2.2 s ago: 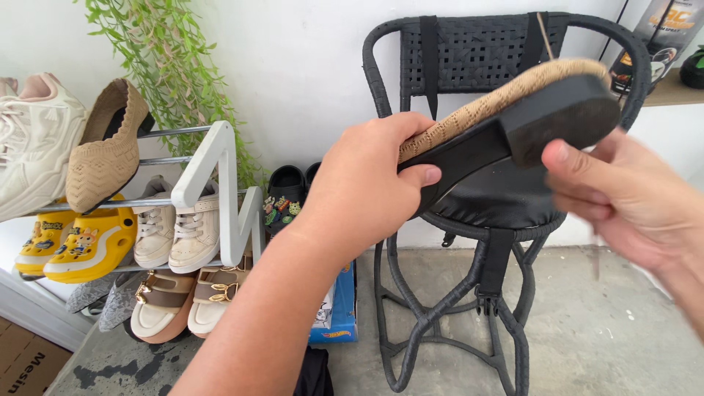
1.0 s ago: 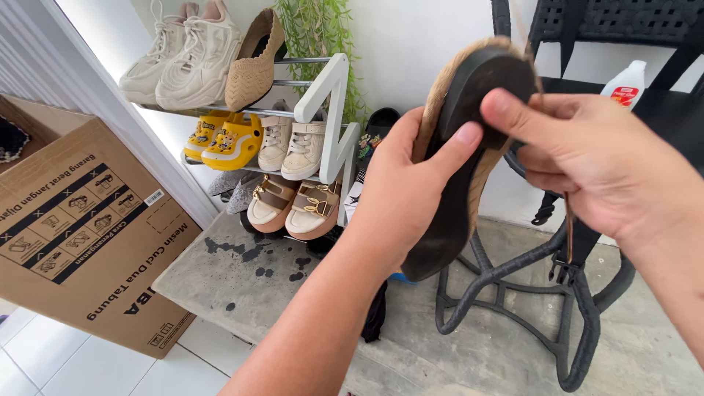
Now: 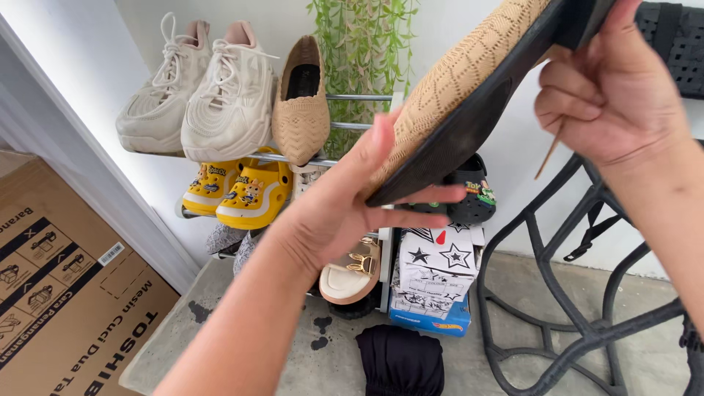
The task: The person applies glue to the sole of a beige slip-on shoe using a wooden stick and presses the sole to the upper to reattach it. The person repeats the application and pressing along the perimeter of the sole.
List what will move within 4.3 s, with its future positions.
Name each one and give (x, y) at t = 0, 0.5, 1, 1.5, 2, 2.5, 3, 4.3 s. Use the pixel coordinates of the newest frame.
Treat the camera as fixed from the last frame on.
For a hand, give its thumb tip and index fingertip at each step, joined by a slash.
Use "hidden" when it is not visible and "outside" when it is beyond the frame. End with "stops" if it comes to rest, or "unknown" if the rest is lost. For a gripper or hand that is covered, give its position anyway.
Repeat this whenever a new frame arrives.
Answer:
beige knit slip-on shoe: (468, 97) (320, 63) (279, 107) stops
beige knit slip-on shoe: (300, 105) (300, 105) (235, 72) (192, 50) (220, 69) (406, 114) (459, 120) (461, 126)
thin wooden stick: (574, 93) (517, 96) (500, 117) (505, 122) (481, 91) (560, 88) outside outside
left hand: (377, 129)/(420, 122) (343, 105)/(308, 65) (224, 71)/(216, 66) (194, 36)/(183, 38) (199, 32)/(212, 48) (401, 91)/(416, 95) (493, 94)/(500, 108) (493, 101)/(494, 125)
right hand: outside/(569, 42) (486, 66)/(473, 86) (462, 97)/(452, 114) (476, 98)/(455, 125) (448, 37)/(432, 74) (514, 20)/(508, 51) outside/(699, 36) outside

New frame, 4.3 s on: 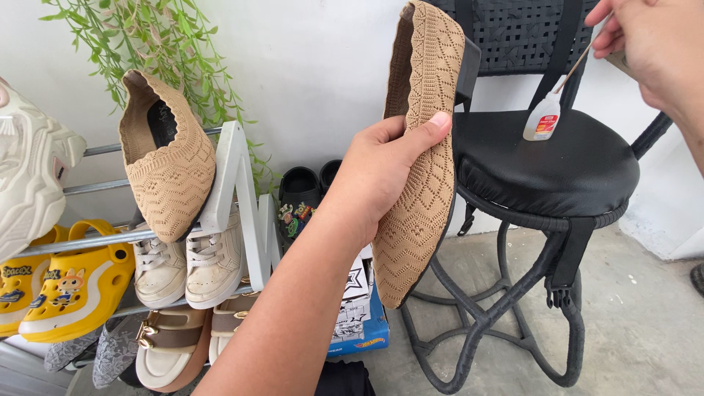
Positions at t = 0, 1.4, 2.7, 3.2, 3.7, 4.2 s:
beige knit slip-on shoe: (424, 156) (422, 168) (427, 185) (427, 192) (426, 198) (423, 202)
thin wooden stick: (600, 35) (630, 28) (512, 41) (520, 29) stops
left hand: (444, 115)/(444, 139) (424, 111)/(439, 139) (435, 114)/(452, 145) (431, 120)/(454, 151) (432, 126)/(455, 159) (430, 130)/(454, 164)
right hand: outside/(597, 31) outside/(661, 12) outside/(553, 23) outside/(567, 8) outside/(563, 8) outside/(561, 5)

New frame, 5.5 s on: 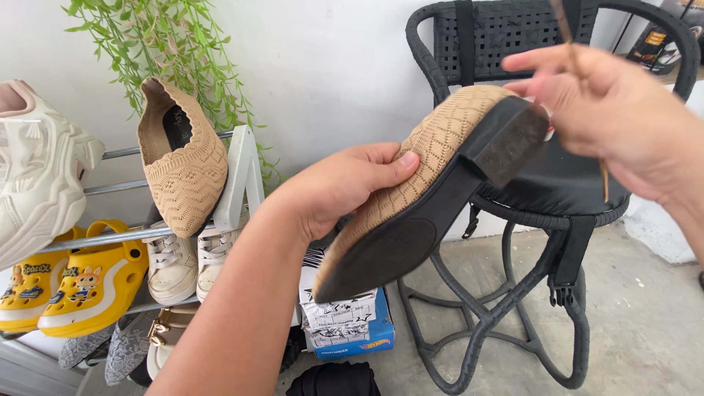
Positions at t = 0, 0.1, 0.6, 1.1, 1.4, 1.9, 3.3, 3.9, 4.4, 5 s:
beige knit slip-on shoe: (429, 189) (427, 179) (460, 124) (459, 132) (453, 134) (417, 176) (459, 151) (380, 57) (336, 39) (323, 64)
thin wooden stick: (581, 88) (573, 102) (579, 103) (566, 101) (564, 98) (513, 89) (483, 82) (666, 45) (619, 38) (587, 39)
left hand: (416, 152)/(432, 168) (419, 146)/(432, 165) (437, 159)/(415, 117) (430, 163)/(414, 134) (430, 168)/(410, 141) (436, 180)/(418, 151) (353, 79)/(370, 81) (307, 15)/(295, 24) (281, 11)/(264, 29) (275, 34)/(258, 39)
right hand: (540, 82)/(518, 71) (505, 168)/(484, 76) (496, 112)/(512, 74) (483, 119)/(500, 91) (482, 123)/(499, 92) (450, 116)/(446, 83) (428, 98)/(430, 112) (640, 2)/(621, 24) (657, 9)/(637, 29) (567, 35)/(561, 59)

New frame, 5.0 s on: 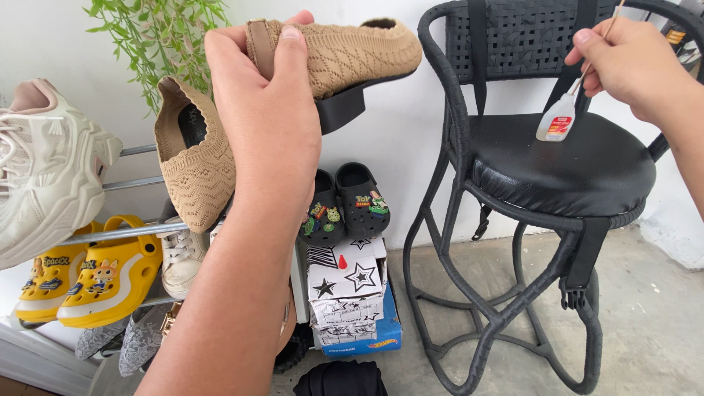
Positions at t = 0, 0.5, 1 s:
beige knit slip-on shoe: (336, 64) (332, 81) (340, 88)
left hand: (290, 33)/(273, 39) (284, 52)/(268, 57) (295, 62)/(277, 66)
right hand: (582, 35)/(576, 60) (589, 30)/(588, 46) unknown

